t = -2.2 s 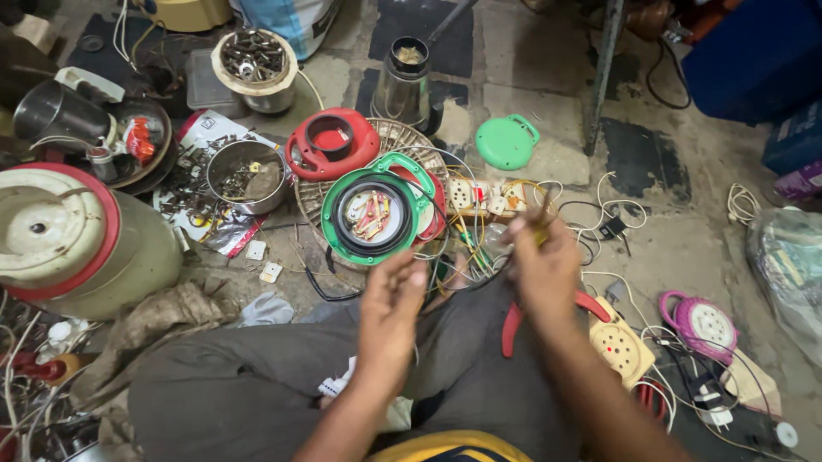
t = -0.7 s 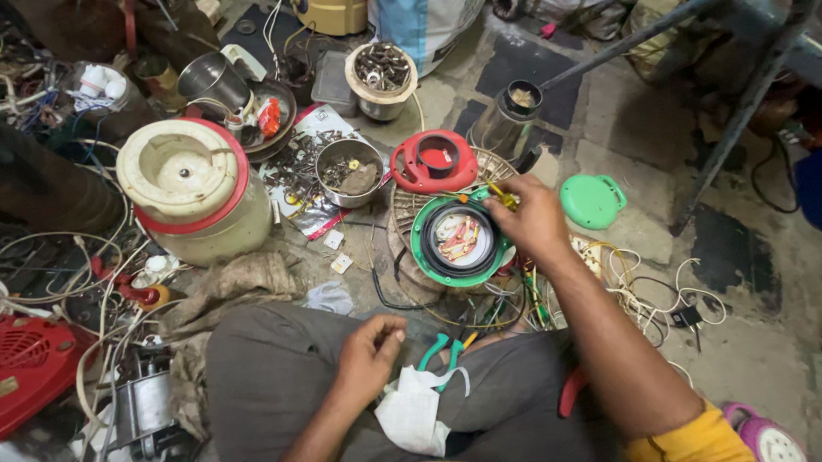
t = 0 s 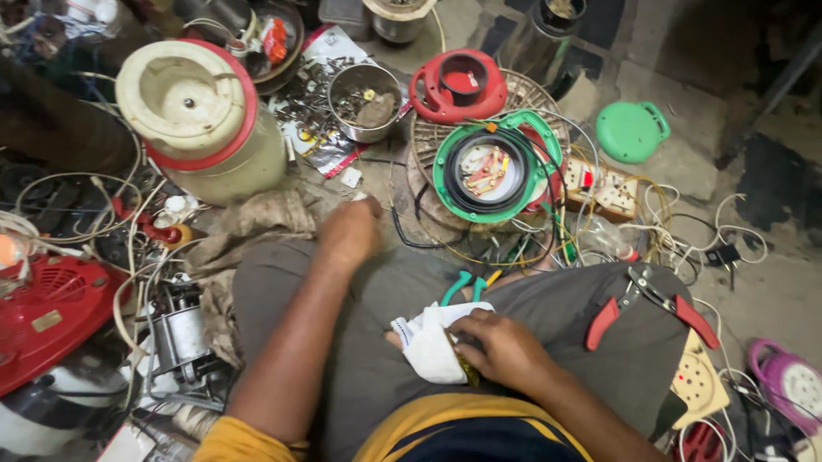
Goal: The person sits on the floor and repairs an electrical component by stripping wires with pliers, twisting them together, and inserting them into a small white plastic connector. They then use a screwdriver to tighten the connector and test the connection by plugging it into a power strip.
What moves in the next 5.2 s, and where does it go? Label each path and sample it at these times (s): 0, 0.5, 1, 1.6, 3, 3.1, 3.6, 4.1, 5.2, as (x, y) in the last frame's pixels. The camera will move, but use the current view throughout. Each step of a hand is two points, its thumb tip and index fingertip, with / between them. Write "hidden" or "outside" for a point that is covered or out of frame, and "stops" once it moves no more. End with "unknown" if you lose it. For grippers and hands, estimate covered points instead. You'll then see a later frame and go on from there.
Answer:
black test probe with tan tip: hidden hidden (411, 188) (414, 192) (480, 267) (527, 265) (458, 252) (428, 240) (455, 242)
black test probe with tan tip: hidden hidden hidden hidden (487, 267) (535, 265) (488, 249) (447, 234) hidden
white plug with yellow wires: hidden hidden hidden (685, 175) (586, 245) (586, 238) (574, 235) (694, 148) (648, 178)
left hand: (373, 225)/(373, 216) (400, 224)/(395, 222) (418, 192)/(411, 186) (429, 197)/(418, 194) (474, 300)/(488, 301) (515, 304)/(525, 304) (476, 257)/(485, 244) (439, 253)/(442, 228) (454, 246)/(447, 236)
right hand: (458, 351)/(453, 332) (463, 343)/(458, 330) (465, 340)/(459, 329) (675, 178)/(678, 166) (567, 261)/(577, 258) (560, 258)/(559, 239) (547, 255)/(562, 251) (692, 161)/(702, 148) (624, 211)/(631, 218)

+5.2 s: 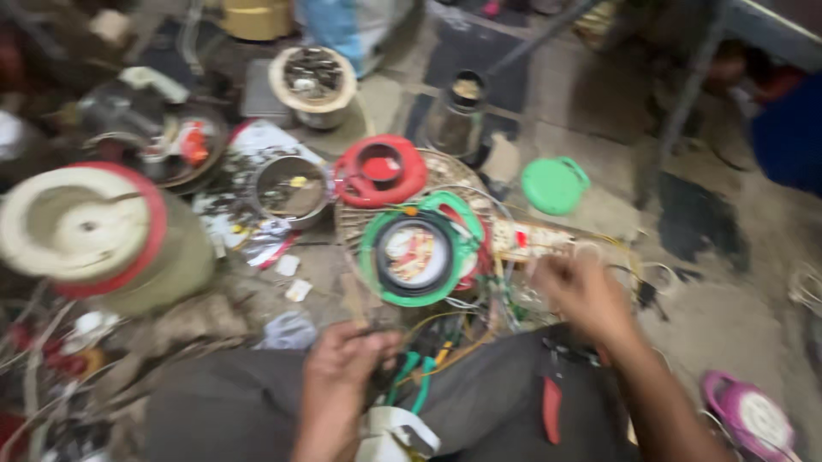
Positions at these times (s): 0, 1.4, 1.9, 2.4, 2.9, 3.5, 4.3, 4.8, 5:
black test probe with tan tip: (376, 336) (350, 249) (353, 247) (361, 239) (360, 235) (351, 263) (343, 368) (330, 356) (331, 361)
black test probe with tan tip: hidden (451, 283) (454, 282) (460, 277) (461, 294) (478, 322) (355, 362) stops
white plug with yellow wires: (586, 253) (586, 253) (586, 253) (586, 253) (586, 253) (586, 253) (558, 241) (589, 238) (531, 234)
left hand: (374, 343)/(368, 330) (337, 261)/(336, 245) (339, 259)/(338, 244) (351, 248)/(348, 235) (352, 244)/(347, 234) (344, 270)/(346, 273) (360, 387)/(360, 377) (331, 386)/(323, 376) (313, 342)/(312, 347)
right hand: (536, 276)/(544, 279) (465, 311)/(464, 306) (466, 312)/(467, 304) (473, 305)/(474, 299) (483, 314)/(482, 314) (482, 326)/(480, 315) (560, 257)/(555, 239) (585, 246)/(592, 227) (567, 231)/(574, 209)

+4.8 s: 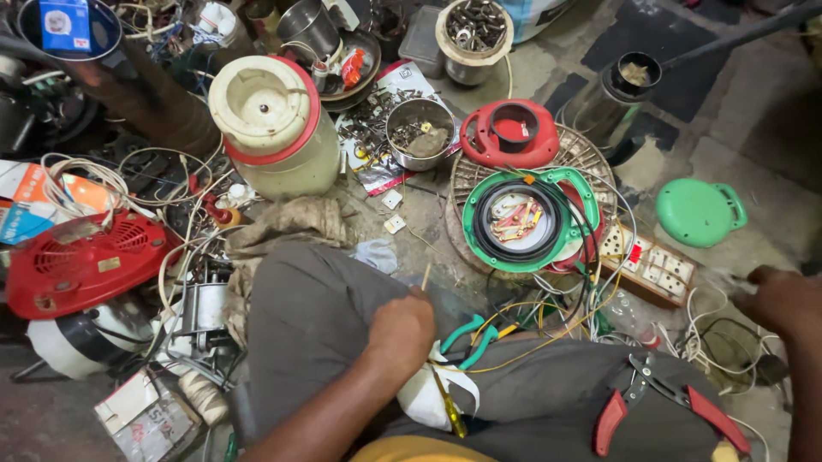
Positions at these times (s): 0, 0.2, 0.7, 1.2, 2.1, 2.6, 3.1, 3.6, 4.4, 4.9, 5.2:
white plug with yellow wires: (741, 285) (671, 245) stops
white two-pin plug body: (394, 223) (394, 223) (394, 223) (411, 221) (452, 214) (458, 229) stops
black cord with orange tip: (528, 180) (528, 180) (525, 174) (528, 168) (455, 231) (465, 241) (458, 243) (444, 242) stops
left hand: (418, 310)/(413, 300) (414, 269)/(411, 274) (390, 206)/(384, 204) (398, 231)/(390, 222) (449, 227)/(452, 196) (455, 240)/(450, 210) (448, 232)/(450, 216) (447, 235)/(451, 219) (450, 240)/(448, 212) (455, 238)/(460, 218) (450, 233)/(455, 220)
right hand: (732, 294)/(751, 277) (718, 260)/(737, 240) (544, 183)/(545, 168) (540, 182)/(545, 174) (469, 238)/(464, 238) (473, 251)/(476, 244) (467, 252)/(470, 245) (457, 251)/(460, 248) (469, 242)/(471, 247) (462, 239)/(471, 245) (457, 245)/(466, 244)

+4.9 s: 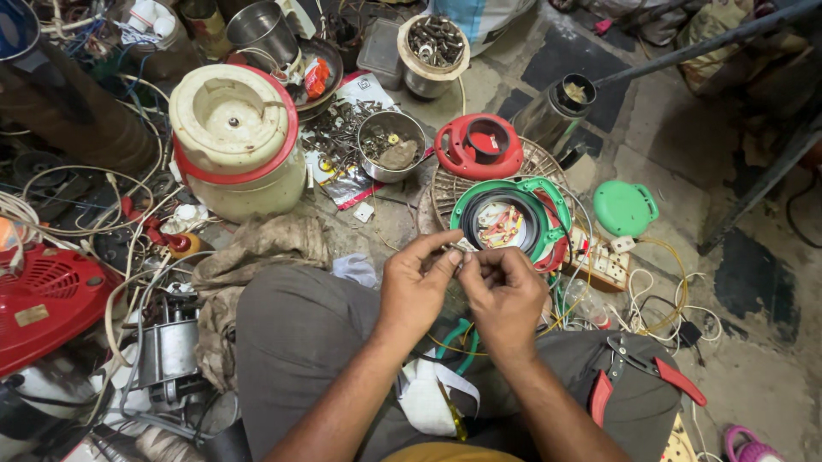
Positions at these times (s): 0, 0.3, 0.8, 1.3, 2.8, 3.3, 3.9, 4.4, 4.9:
white two-pin plug body: (464, 246) (456, 248) (451, 252) (446, 250) (445, 263) (445, 263) (438, 256) (441, 248) (444, 253)
black cord with orange tip: (467, 255) (461, 255) (459, 260) (454, 258) (459, 259) (458, 259) (465, 258) (447, 259) (452, 260)
left hand: (458, 254)/(460, 234) (450, 249)/(451, 235) (443, 248)/(439, 231) (437, 244)/(432, 230) (456, 268)/(456, 258) (458, 268)/(458, 256) (443, 262)/(427, 233) (439, 260)/(433, 235) (440, 266)/(432, 243)
right hand: (468, 255)/(477, 261) (462, 261)/(470, 259) (467, 266)/(464, 274) (465, 270)/(460, 269) (473, 261)/(468, 260) (467, 266)/(468, 261) (476, 265)/(467, 266) (463, 269)/(457, 271) (465, 267)/(460, 271)

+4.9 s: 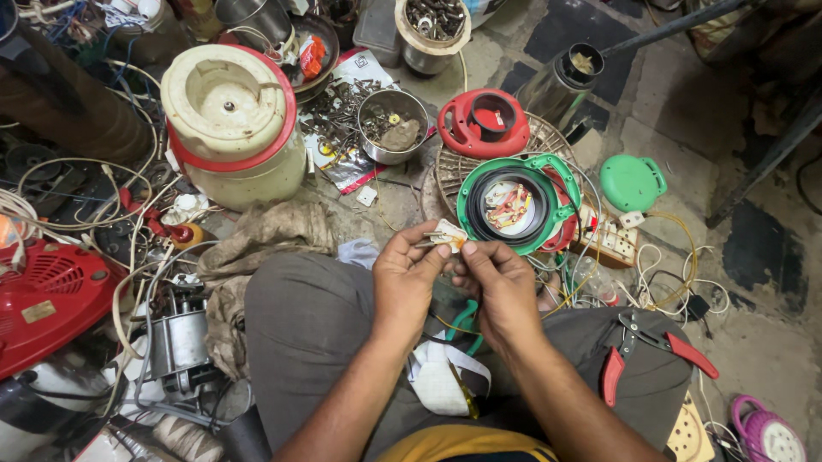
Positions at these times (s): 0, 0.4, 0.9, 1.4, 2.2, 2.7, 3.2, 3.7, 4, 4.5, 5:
white two-pin plug body: (450, 235) (453, 240) (449, 245) (454, 248) (456, 242) (455, 242) (457, 241) (459, 241) (460, 240) (464, 241) (463, 247)
black cord with orange tip: (459, 241) (460, 246) (454, 254) (460, 258) (462, 253) (462, 254) (465, 253) (467, 251) (469, 248) (477, 251) (477, 257)
left hand: (445, 248)/(437, 225) (450, 253)/(443, 230) (435, 237)/(436, 224) (440, 241)/(442, 228) (436, 252)/(436, 244) (435, 245)/(432, 235) (433, 245)/(435, 238) (443, 246)/(443, 238) (443, 246)/(439, 228) stops
right hand: (472, 248)/(467, 253) (469, 247)/(462, 239) (466, 250)/(460, 246) (465, 248)/(460, 244) (470, 243)/(465, 239) (466, 244)/(464, 240) (471, 241)/(465, 239) (477, 241)/(465, 234) (480, 237)/(465, 232) (464, 250)/(460, 234) (456, 257)/(448, 232)

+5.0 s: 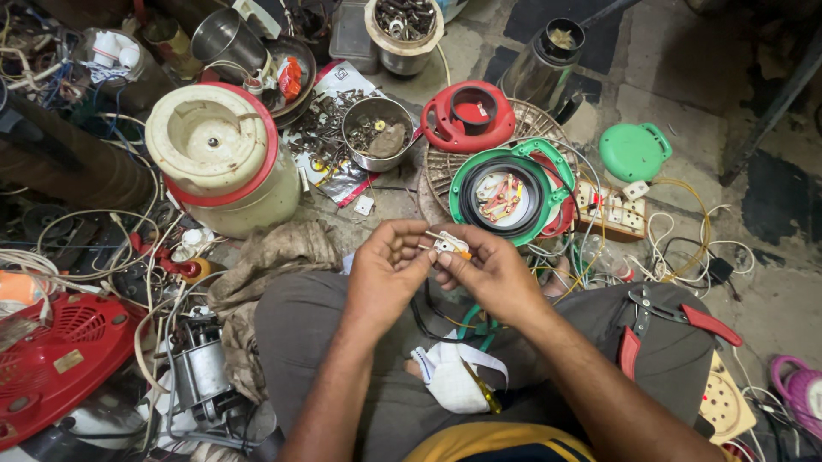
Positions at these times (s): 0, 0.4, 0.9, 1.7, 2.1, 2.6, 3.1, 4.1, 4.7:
white two-pin plug body: (450, 245) (447, 246) (440, 249) (345, 235) (345, 228) stops
white square plug cover: (363, 205) (363, 205) (363, 205) (363, 205) (360, 208) (384, 219) (353, 221) stops
black cord with orange tip: (465, 254) (463, 257) (453, 259) (355, 240) (355, 230) (359, 231) (360, 235) (359, 239) (366, 237)
left hand: (430, 253)/(424, 225) (430, 252)/(426, 226) (427, 246)/(422, 231) (335, 228)/(331, 214) (332, 222)/(329, 210) (338, 220)/(336, 209) stops
right hand: (443, 257)/(433, 232) (437, 258)/(426, 230) (431, 260)/(420, 235) (382, 217)/(372, 198) (355, 219)/(365, 197) (388, 215)/(389, 213) (353, 236)/(355, 211) (342, 241)/(342, 215) (342, 238)/(345, 214)

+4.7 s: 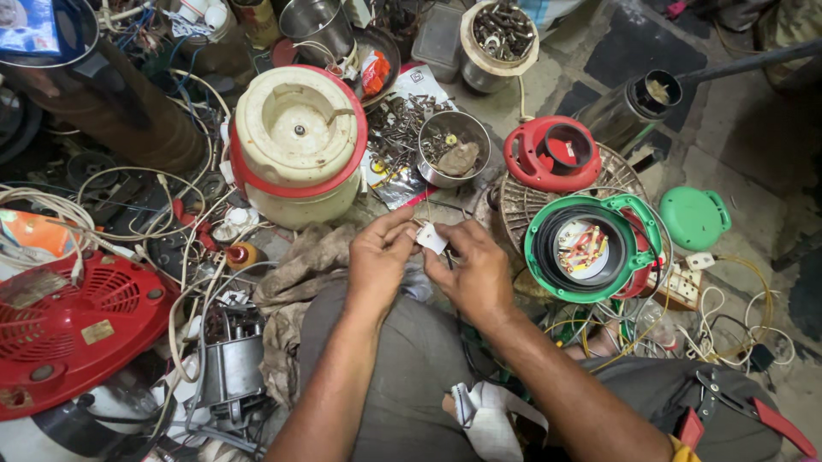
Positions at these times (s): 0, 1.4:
left hand: (411, 228)/(412, 210) (436, 249)/(424, 224)
right hand: (429, 251)/(437, 226) (450, 250)/(444, 233)

